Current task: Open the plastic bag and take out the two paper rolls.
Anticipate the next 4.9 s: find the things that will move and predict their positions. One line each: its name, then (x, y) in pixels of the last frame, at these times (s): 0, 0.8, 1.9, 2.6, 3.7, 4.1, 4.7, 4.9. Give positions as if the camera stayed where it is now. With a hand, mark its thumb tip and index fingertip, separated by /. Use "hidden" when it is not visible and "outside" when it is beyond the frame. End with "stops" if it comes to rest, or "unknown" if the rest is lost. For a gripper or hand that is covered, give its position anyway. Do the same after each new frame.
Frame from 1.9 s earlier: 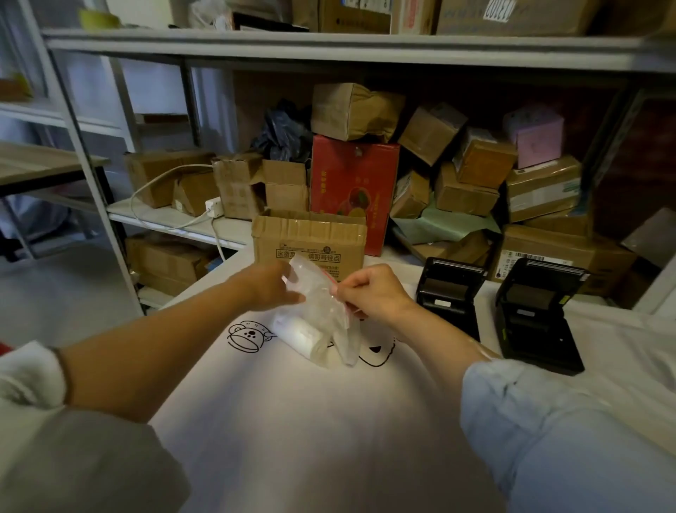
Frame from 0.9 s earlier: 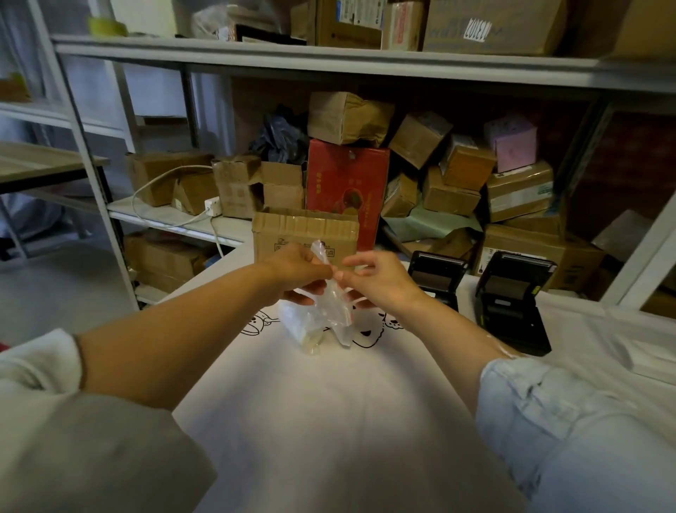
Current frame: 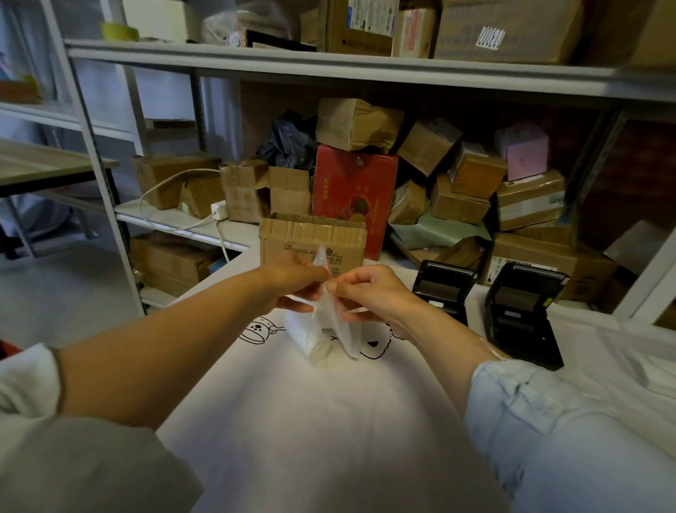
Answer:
clear zip bag with red strip: (328, 316) (331, 313) (324, 332) (311, 334) (321, 322) (334, 323) (338, 327) (331, 328)
white paper roll: (308, 338) (310, 339) (319, 355) (315, 345) (324, 331) (336, 331) stops
left hand: (331, 275)/(325, 281) (326, 280)/(328, 285) (329, 309)/(324, 309) (301, 312)/(307, 314) (329, 295)/(318, 300) (328, 303)/(329, 309) (338, 309)/(334, 313) (318, 312)/(317, 317)
right hand: (326, 285)/(330, 288) (337, 289)/(339, 284) (341, 313)/(335, 317) (331, 331)/(329, 338) (321, 338)/(325, 316) (335, 335)/(344, 299) (327, 336)/(337, 310) (322, 337)/(330, 314)

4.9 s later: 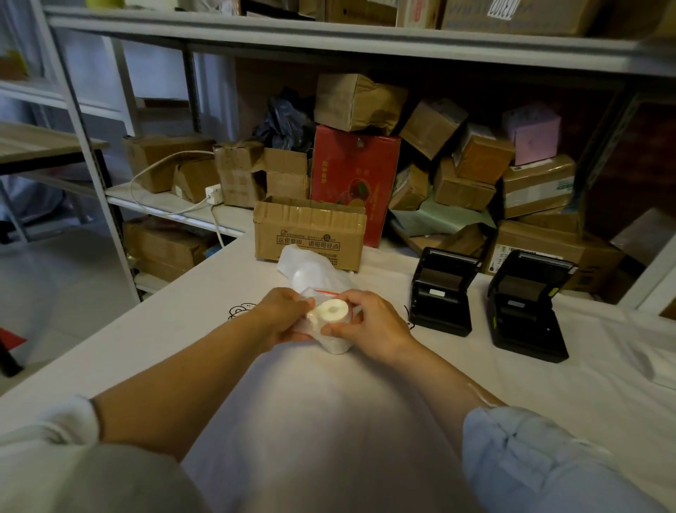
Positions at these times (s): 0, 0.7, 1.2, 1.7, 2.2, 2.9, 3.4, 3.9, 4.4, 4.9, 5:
clear zip bag with red strip: (326, 318) (280, 319) (273, 324) stops
frosted white plastic bag: (311, 271) (311, 271) (333, 275) (333, 265) (333, 264) (329, 262) (321, 261) (329, 270) (318, 260) (322, 274) (318, 272)
white paper roll: (335, 324) (361, 349) (377, 351) stops
white paper roll: hidden hidden hidden hidden hidden hidden hidden (338, 315) (319, 284) (326, 294) (327, 294)
left hand: (314, 301)/(314, 305) (271, 288)/(257, 289) (333, 297)/(329, 272) (337, 230)/(335, 257) (342, 250)/(334, 255) (303, 242)/(311, 240) (293, 249)/(309, 251) (323, 241)/(316, 255) (308, 232)/(322, 244) (326, 263)/(310, 267) (320, 257)/(308, 268)
right hand: (318, 326)/(327, 303) (333, 335)/(354, 323) (355, 289)/(368, 304) (339, 264)/(342, 243) (346, 262)/(347, 252) (365, 262)/(379, 252) (342, 259)/(337, 252) (350, 251)/(362, 242) (324, 262)/(331, 256) (354, 270)/(338, 272) (327, 280)/(333, 279)

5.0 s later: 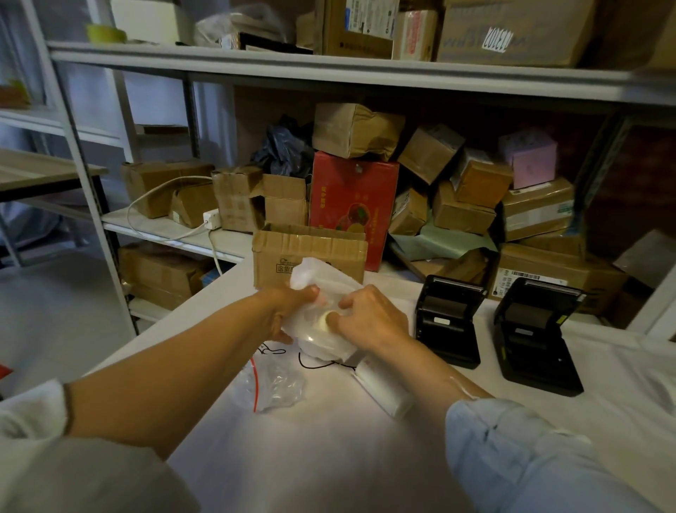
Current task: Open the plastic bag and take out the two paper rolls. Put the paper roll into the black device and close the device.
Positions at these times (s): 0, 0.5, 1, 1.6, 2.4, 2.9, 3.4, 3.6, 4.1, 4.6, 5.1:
frosted white plastic bag: (320, 307) (315, 313) (324, 312) (318, 268) (304, 293) (308, 308) stops
white paper roll: (328, 328) (329, 338) (334, 335) (340, 276) (396, 291) (416, 325) (457, 327) (462, 330) (458, 341) (464, 333) (470, 336)
left hand: (321, 289)/(309, 299) (311, 297)/(312, 294) (318, 297)/(320, 296) (300, 250)/(294, 245) (353, 363)/(342, 310) (423, 324)/(414, 300) (466, 317)/(461, 313) (466, 317)/(467, 315) (464, 329)/(462, 327) (462, 307)/(460, 313) (458, 298)/(454, 309)
right hand: (329, 314)/(335, 311) (322, 341)/(331, 315) (330, 330)/(340, 312) (343, 281)/(352, 276) (397, 302)/(406, 307) (423, 333)/(425, 318) (466, 329)/(461, 314) (476, 328)/(471, 314) (470, 325)/(466, 311) (471, 323)/(465, 317) (462, 328)/(459, 321)

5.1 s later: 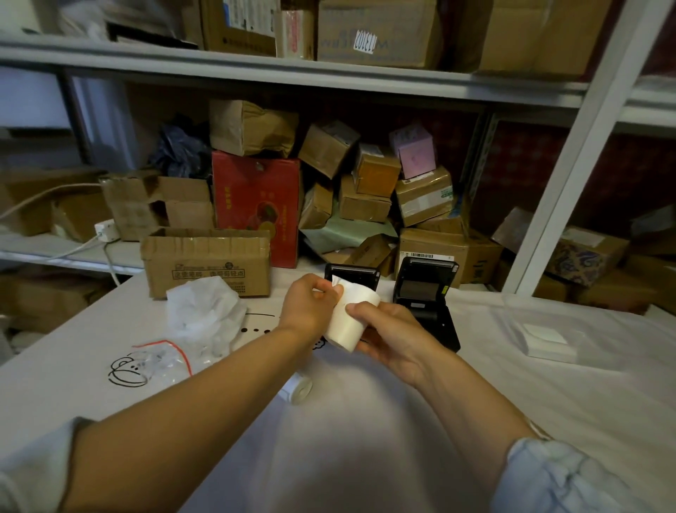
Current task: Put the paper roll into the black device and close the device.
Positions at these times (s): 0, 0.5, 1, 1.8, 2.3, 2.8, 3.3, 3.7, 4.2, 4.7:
white paper roll: (352, 314) (361, 323) (365, 316) (358, 328) (370, 338) (354, 325) (347, 297) (347, 314) (347, 314) (360, 302)
left hand: (340, 280)/(334, 291) (365, 279)/(366, 290) (367, 287)/(368, 283) (352, 306)/(353, 302) (369, 338)/(368, 318) (353, 309)/(341, 301) (334, 299)/(327, 290) (334, 303)/(331, 309) (334, 305)/(326, 293) (336, 281)/(335, 274)
right hand: (343, 308)/(343, 302) (340, 325)/(345, 304) (359, 308)/(356, 296) (366, 313)/(363, 301) (384, 319)/(385, 308) (368, 300)/(365, 313) (358, 290)/(369, 280) (358, 299)/(369, 293) (358, 299)/(368, 293) (367, 295)/(371, 293)

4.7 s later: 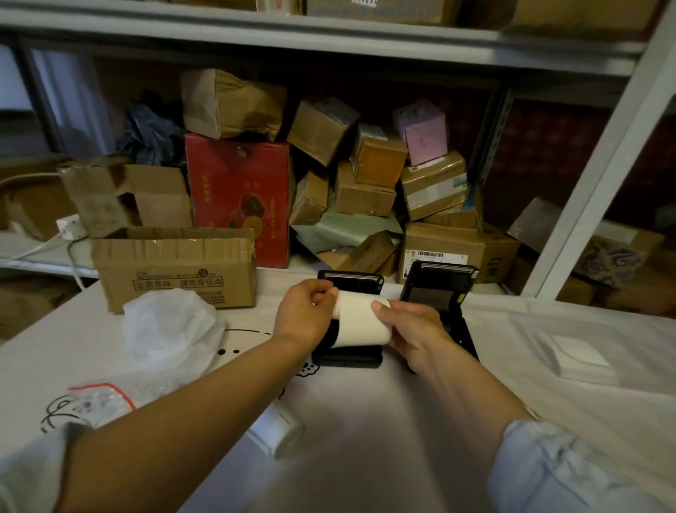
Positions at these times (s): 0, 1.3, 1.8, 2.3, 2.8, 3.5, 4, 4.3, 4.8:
white paper roll: (275, 427) (275, 427) (275, 427) (275, 427) (275, 427) (275, 427) (275, 427) (275, 427) (294, 401)
white paper roll: (361, 317) (375, 316) (369, 306) (346, 327) (349, 327) (347, 331) (344, 331) (340, 325) (347, 327)
left hand: (332, 292)/(331, 283) (343, 314)/(363, 315) (353, 289)/(349, 298) (330, 325)/(322, 319) (334, 323)/(325, 317) (326, 332)/(336, 307) (321, 334)/(338, 308) (282, 342)/(313, 332) (291, 426)/(296, 385)
right hand: (370, 308)/(374, 305) (387, 307)/(400, 273) (388, 295)/(397, 273) (364, 327)/(369, 313) (367, 321)/(368, 307) (362, 316)/(364, 302) (365, 325)/(363, 305) (327, 337)/(321, 339) (299, 401)/(306, 392)

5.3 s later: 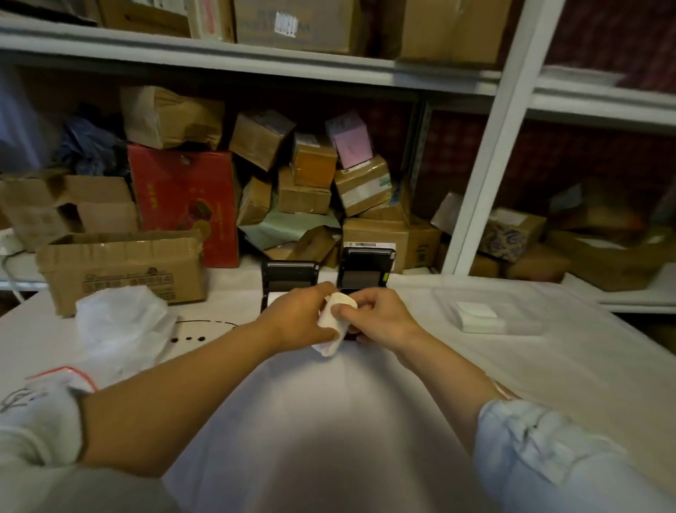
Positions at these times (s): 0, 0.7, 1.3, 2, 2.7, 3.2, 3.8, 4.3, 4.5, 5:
white paper roll: (334, 323) (374, 302) (370, 293) (375, 308) (377, 300) (384, 280) (369, 301) (371, 307) stops
left hand: (337, 334)/(342, 293) (357, 296)/(344, 285) (348, 277)/(343, 290) (357, 290)/(347, 294) (363, 285)/(352, 287) (370, 268)/(362, 268) (357, 301)/(348, 302) (352, 293)/(348, 302) (351, 293)/(347, 302) (363, 294)/(364, 286)
right hand: (331, 304)/(336, 302) (384, 304)/(393, 303) (385, 295)/(393, 289) (386, 312)/(392, 303) (395, 285)/(403, 294) (399, 273)/(402, 276) (382, 289)/(388, 289) (385, 293)/(396, 296) (384, 294)/(396, 295) (381, 294)/(391, 289)

